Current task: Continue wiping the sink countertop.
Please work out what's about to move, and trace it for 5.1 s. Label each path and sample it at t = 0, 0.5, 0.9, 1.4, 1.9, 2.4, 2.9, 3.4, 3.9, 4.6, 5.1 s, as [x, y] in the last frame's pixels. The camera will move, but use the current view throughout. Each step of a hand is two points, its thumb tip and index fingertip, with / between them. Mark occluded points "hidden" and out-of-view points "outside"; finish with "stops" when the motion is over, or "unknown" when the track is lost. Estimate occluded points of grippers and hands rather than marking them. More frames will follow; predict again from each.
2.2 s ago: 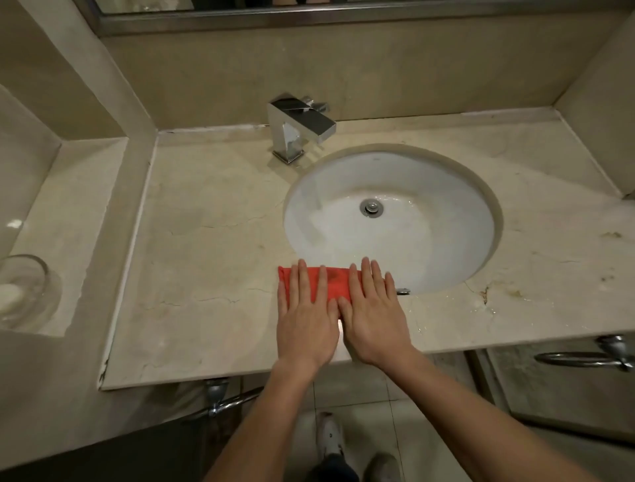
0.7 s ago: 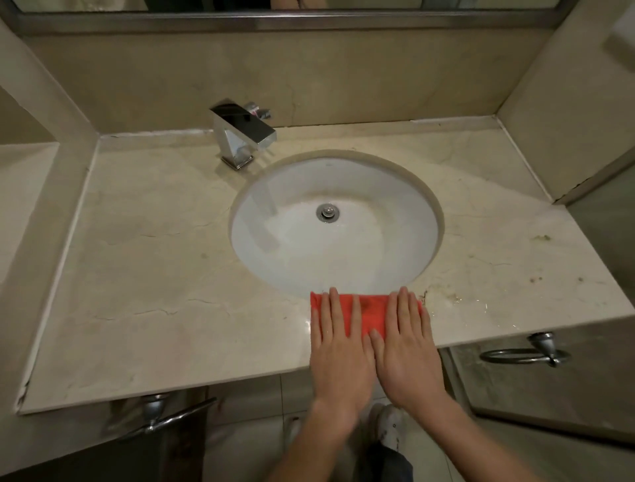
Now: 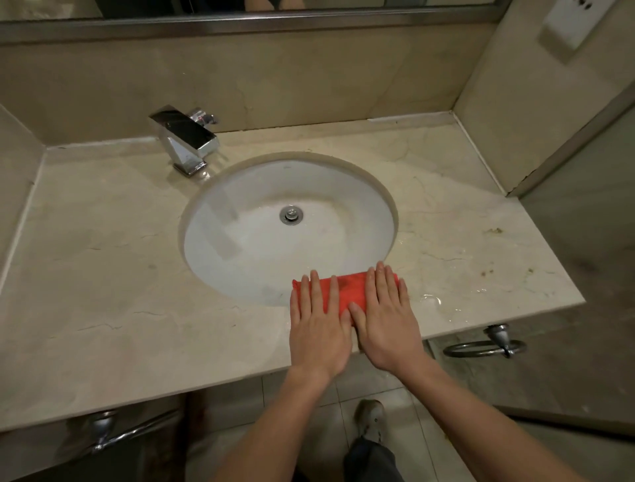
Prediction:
red cleaning cloth: [349, 293] [380, 290] [402, 314] [431, 260] [436, 284] [450, 253] [444, 267] [454, 272] [450, 264] [451, 229] [444, 227]
left hand: [345, 304]/[330, 273] [368, 298]/[358, 271] [395, 327]/[382, 296] [430, 266]/[416, 237] [429, 304]/[417, 276] [430, 271]/[429, 254] [397, 279]/[413, 272] [432, 242]/[437, 234] [444, 276]/[432, 248] [451, 238]/[428, 212] [444, 235]/[419, 210]
right hand: [356, 298]/[375, 269] [389, 294]/[406, 266] [410, 324]/[428, 297] [439, 268]/[460, 245] [447, 306]/[459, 282] [470, 275]/[468, 256] [465, 293]/[462, 289] [486, 249]/[482, 246] [456, 277]/[467, 255] [459, 238]/[464, 220] [450, 240]/[455, 216]

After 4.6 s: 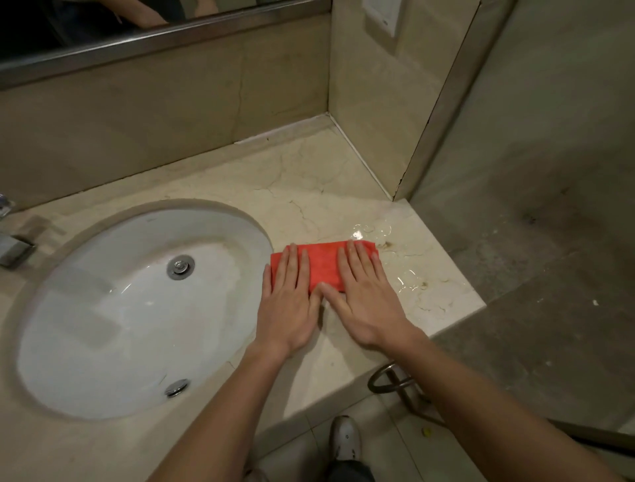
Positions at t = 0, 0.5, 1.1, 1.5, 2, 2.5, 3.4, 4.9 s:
red cleaning cloth: [323, 265] [315, 264] [320, 277] [318, 261] [310, 255] [339, 279] [408, 248] [407, 303]
left hand: [320, 280]/[300, 247] [310, 279]/[290, 248] [318, 291]/[297, 263] [317, 277]/[295, 249] [308, 266]/[285, 239] [336, 295]/[313, 257] [405, 259]/[385, 225] [389, 313]/[378, 285]
right hand: [325, 281]/[344, 245] [316, 284]/[332, 244] [322, 299]/[338, 256] [322, 280]/[338, 241] [314, 265]/[328, 233] [343, 296]/[362, 256] [407, 260]/[429, 236] [433, 315]/[419, 281]

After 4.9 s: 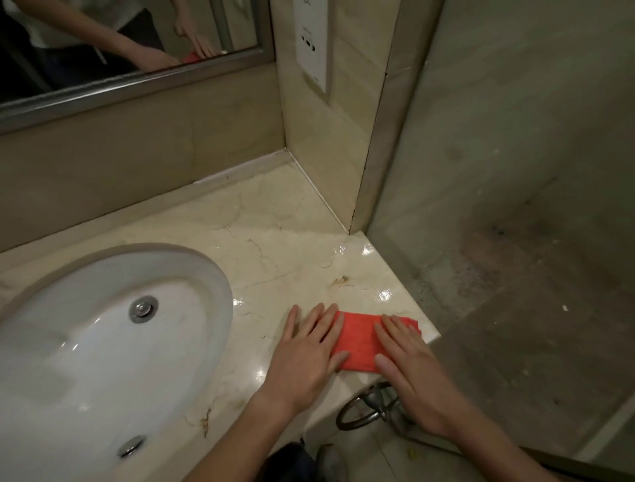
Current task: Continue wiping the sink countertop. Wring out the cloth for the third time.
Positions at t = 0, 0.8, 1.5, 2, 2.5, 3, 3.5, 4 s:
red cleaning cloth: [361, 341] [216, 364] [29, 361] outside outside [68, 355] outside outside
left hand: [344, 352]/[336, 321] [174, 314]/[184, 317] [14, 294]/[13, 302] outside outside [20, 309]/[34, 342] outside outside/[4, 299]
right hand: [379, 357]/[373, 317] [231, 302]/[223, 369] [16, 420]/[39, 395] outside outside [92, 357]/[96, 349] outside outside

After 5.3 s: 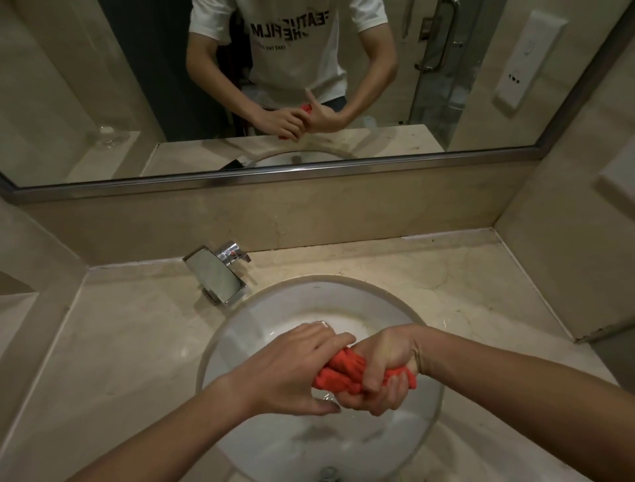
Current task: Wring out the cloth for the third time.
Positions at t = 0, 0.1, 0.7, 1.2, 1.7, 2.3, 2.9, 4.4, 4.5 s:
red cleaning cloth: [346, 371] [344, 367] [338, 362] [359, 411] [333, 368] [337, 343] [332, 340] [308, 345] [311, 351]
left hand: [343, 409]/[352, 341] [342, 421]/[337, 360] [343, 405]/[346, 391] [330, 377]/[334, 360] [316, 421]/[296, 364] [340, 312]/[335, 356] [326, 310]/[335, 346] [288, 275]/[300, 302] [287, 285]/[296, 312]
right hand: [365, 398]/[360, 401] [363, 402]/[356, 396] [361, 414]/[360, 388] unknown

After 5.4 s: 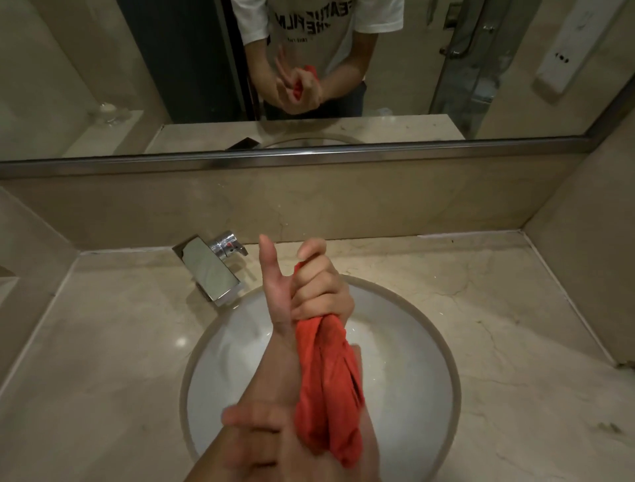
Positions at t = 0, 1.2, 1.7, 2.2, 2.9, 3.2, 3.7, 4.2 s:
red cleaning cloth: hidden [331, 351] [307, 360] [303, 368] [294, 352] [299, 348] [296, 366] [304, 390]

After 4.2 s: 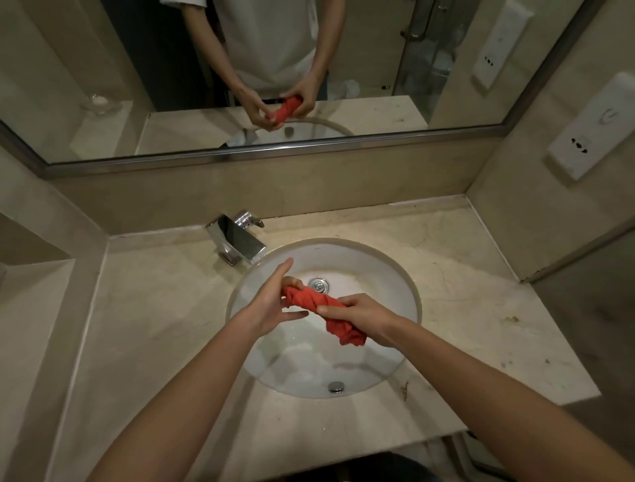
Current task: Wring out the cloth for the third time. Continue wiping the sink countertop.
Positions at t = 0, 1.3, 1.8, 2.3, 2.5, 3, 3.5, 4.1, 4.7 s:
red cleaning cloth: [323, 308] [403, 321] [477, 313] [482, 345] [477, 341] [498, 338] [487, 327] [483, 335] [478, 334]
left hand: [297, 261]/[301, 291] [396, 278]/[401, 309] [468, 269]/[461, 295] [467, 285]/[457, 314] [464, 287]/[457, 308] [465, 290]/[481, 312] [461, 307]/[477, 322] [461, 330]/[461, 321] [460, 309]/[454, 295]
right hand: [315, 310]/[329, 324] [419, 308]/[417, 309] [484, 285]/[492, 319] [503, 312]/[508, 328] [491, 326]/[496, 334] [502, 338]/[495, 366] [499, 341]/[496, 323] [505, 339]/[509, 338] [492, 314]/[495, 297]

